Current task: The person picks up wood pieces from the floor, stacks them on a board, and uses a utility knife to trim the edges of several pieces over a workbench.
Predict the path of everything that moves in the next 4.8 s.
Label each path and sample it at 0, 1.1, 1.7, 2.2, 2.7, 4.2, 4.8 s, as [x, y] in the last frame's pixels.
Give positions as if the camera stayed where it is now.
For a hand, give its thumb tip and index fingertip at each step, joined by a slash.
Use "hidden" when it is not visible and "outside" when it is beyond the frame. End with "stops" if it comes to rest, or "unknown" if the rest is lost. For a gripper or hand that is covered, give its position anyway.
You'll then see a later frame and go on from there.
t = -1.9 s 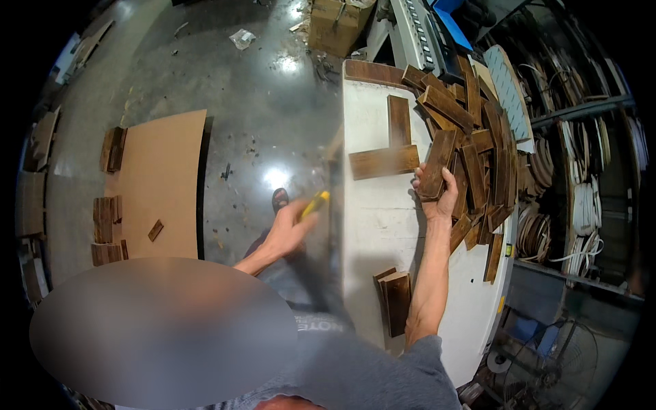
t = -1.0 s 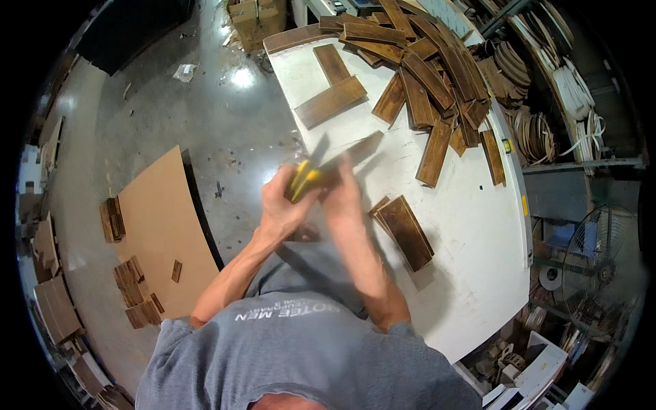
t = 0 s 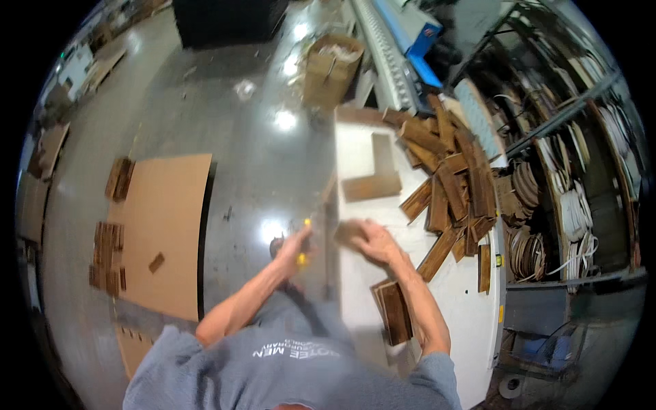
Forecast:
yellow and black utility knife: [304, 242] [324, 266] [320, 263] [297, 266] [297, 268] [300, 238] [303, 252]
brown wood plank: [352, 234] [346, 233] [345, 236] [404, 290] [396, 309] stops
brown wood plank: [372, 186] [372, 186] [372, 186] [372, 186] [372, 186] [359, 234] [336, 247]
left hand: [308, 223]/[315, 237] [329, 259]/[333, 266] [321, 257]/[324, 264] [300, 256]/[300, 264] [298, 259]/[301, 262] [314, 239]/[317, 232] [313, 241]/[315, 246]
right hand: [355, 239]/[354, 221] [344, 243]/[347, 216] [344, 243]/[347, 218] [397, 288]/[414, 265] [399, 283]/[412, 258] [373, 236]/[368, 216] [348, 256]/[348, 235]

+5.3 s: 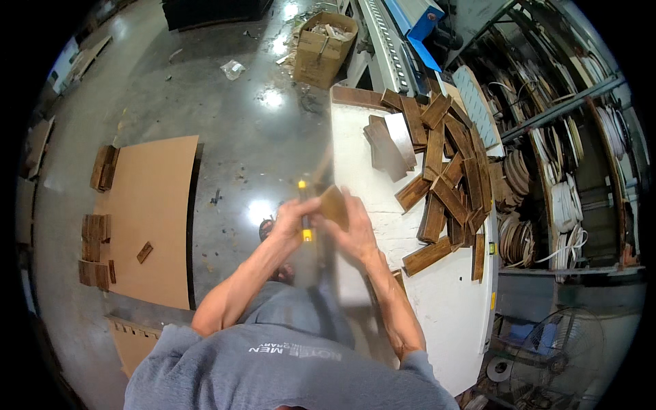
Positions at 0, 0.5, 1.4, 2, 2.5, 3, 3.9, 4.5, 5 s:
yellow and black utility knife: [304, 209] [309, 223] [318, 239] [329, 245] [318, 235] [322, 240] [324, 249] [275, 247] [370, 254]
brown wood plank: [333, 207] [347, 207] [349, 210] [348, 211] [346, 209] [348, 210] [347, 209] [383, 209] [390, 309]
left hand: [318, 201]/[318, 203] [313, 210]/[319, 219] [321, 229]/[322, 245] [328, 238]/[334, 247] [320, 227]/[326, 238] [324, 234]/[325, 247] [326, 243]/[327, 254] [277, 235]/[281, 242] [381, 275]/[383, 250]
right hand: [329, 225]/[348, 187] [343, 218]/[351, 188] [341, 218]/[345, 190] [340, 218]/[347, 190] [339, 218]/[347, 190] [341, 218]/[348, 191] [340, 218]/[348, 192] [372, 219]/[387, 187] [385, 294]/[388, 273]

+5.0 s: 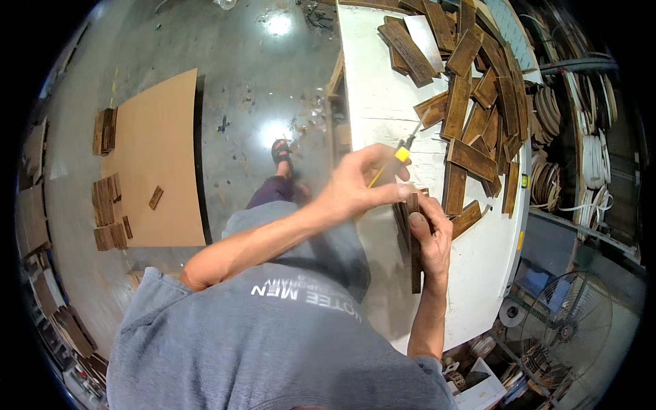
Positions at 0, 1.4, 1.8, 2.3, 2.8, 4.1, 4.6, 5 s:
yellow and black utility knife: [392, 166] [286, 180] [285, 169] [380, 130] [369, 144] [270, 145] [280, 159] [297, 157]
brown wood plank: [408, 52] [402, 42] [450, 115] [429, 230] [428, 235] stops
brown wood plank: [464, 219] [464, 219] [464, 219] [464, 219] [469, 219] [314, 141] [344, 95] [363, 110]
left hand: [406, 194]/[408, 161] [299, 169]/[301, 170] [297, 164]/[295, 168] [374, 149]/[370, 132] [370, 161]/[365, 146] [289, 136]/[320, 112] [284, 141]/[291, 152] [303, 146]/[310, 155]
right hand: [410, 219]/[414, 192] [403, 63]/[423, 48] [456, 139]/[455, 126] [415, 254]/[442, 233] [451, 222]/[481, 223] [319, 175]/[324, 122] [353, 121]/[363, 77] [370, 129]/[375, 96]

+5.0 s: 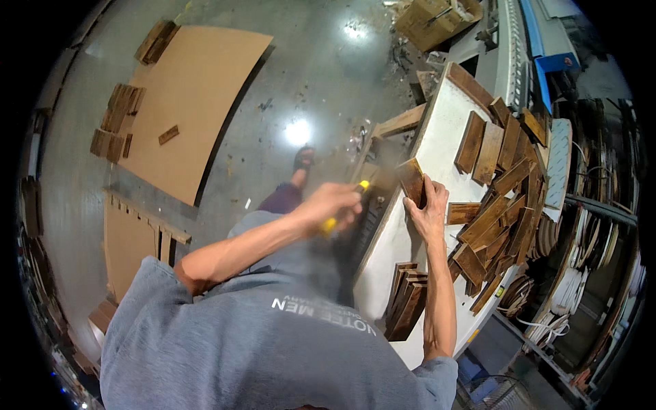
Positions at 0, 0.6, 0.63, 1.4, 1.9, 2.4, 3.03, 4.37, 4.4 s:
yellow and black utility knife: [347, 204] [373, 196] [373, 196] [345, 183] [336, 200] [370, 240] [355, 222] [378, 201] [379, 201]
brown wood plank: [412, 182] [411, 184] [411, 184] [418, 188] [456, 314] [420, 278] [408, 242] [413, 186] [414, 186]
left hand: [358, 198]/[359, 207] [385, 193]/[385, 184] [385, 193]/[384, 184] [357, 177]/[357, 169] [347, 195]/[352, 191] [370, 275]/[384, 234] [376, 219]/[373, 218] [392, 192]/[384, 208] [392, 191]/[384, 209]
right hand: [408, 201]/[427, 175] [408, 205]/[425, 176] [408, 205]/[425, 176] [413, 203]/[430, 178] [474, 316]/[461, 288] [428, 278]/[428, 261] [401, 252]/[421, 229] [407, 201]/[426, 175] [408, 201]/[426, 175]

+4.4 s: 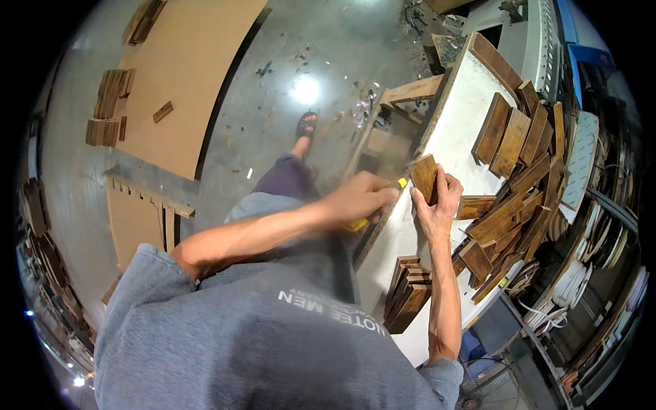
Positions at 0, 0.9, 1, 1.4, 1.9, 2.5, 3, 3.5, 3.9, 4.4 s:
yellow and black utility knife: [382, 202] [346, 183] [347, 178] [328, 184] [319, 181] [307, 159] [317, 163] [368, 191] [387, 189] [385, 187]
brown wood plank: [424, 178] [422, 181] [426, 183] [423, 317] [416, 306] stops
brown wood plank: [491, 129] [491, 129] [491, 129] [491, 129] [491, 129] [457, 135] [446, 169] [424, 164] stops
left hand: [398, 193]/[387, 211] [354, 177]/[351, 187] [359, 169]/[357, 180] [343, 169]/[336, 182] [330, 169]/[327, 176] [318, 146]/[322, 156] [327, 153]/[331, 157] [383, 177]/[378, 196] [399, 182]/[389, 197] [397, 178]/[386, 196]
right hand: [416, 194]/[440, 167] [414, 196]/[437, 171] [417, 198]/[440, 173] [419, 317]/[455, 305] [472, 240]/[488, 223] [457, 164]/[449, 129] [447, 163]/[446, 158] [416, 179]/[440, 147] stops

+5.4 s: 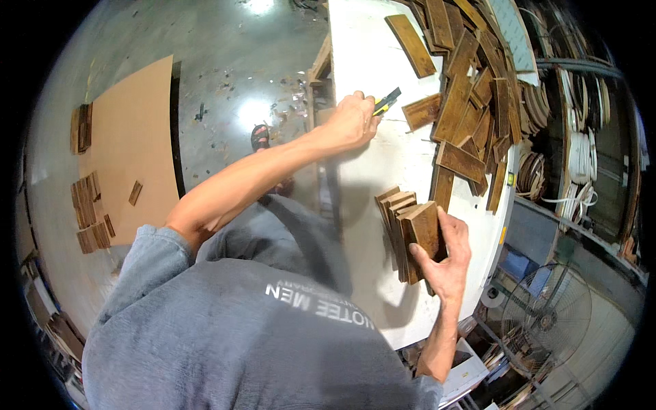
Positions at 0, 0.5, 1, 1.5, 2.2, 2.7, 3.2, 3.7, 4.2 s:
yellow and black utility knife: [379, 106] [366, 128] stops
stack of brown wood planks: [408, 234] [409, 239] [402, 228] [360, 246] [405, 255] [402, 256] [403, 248] [404, 252] [397, 276]
left hand: [377, 119]/[370, 108] [374, 208]/[365, 177] [410, 252]/[394, 223] [363, 268]/[350, 233] [373, 281]/[413, 246] [373, 274]/[413, 235] [379, 284]/[415, 239] [376, 286]/[411, 239] [365, 328]/[394, 270]
right hand: [416, 250]/[441, 208] [423, 252]/[444, 222] [418, 224]/[407, 207] [376, 258]/[355, 236] [381, 271]/[405, 237] [442, 279]/[445, 245] [395, 246]/[411, 240] [386, 257]/[400, 250] [386, 281]/[383, 262]

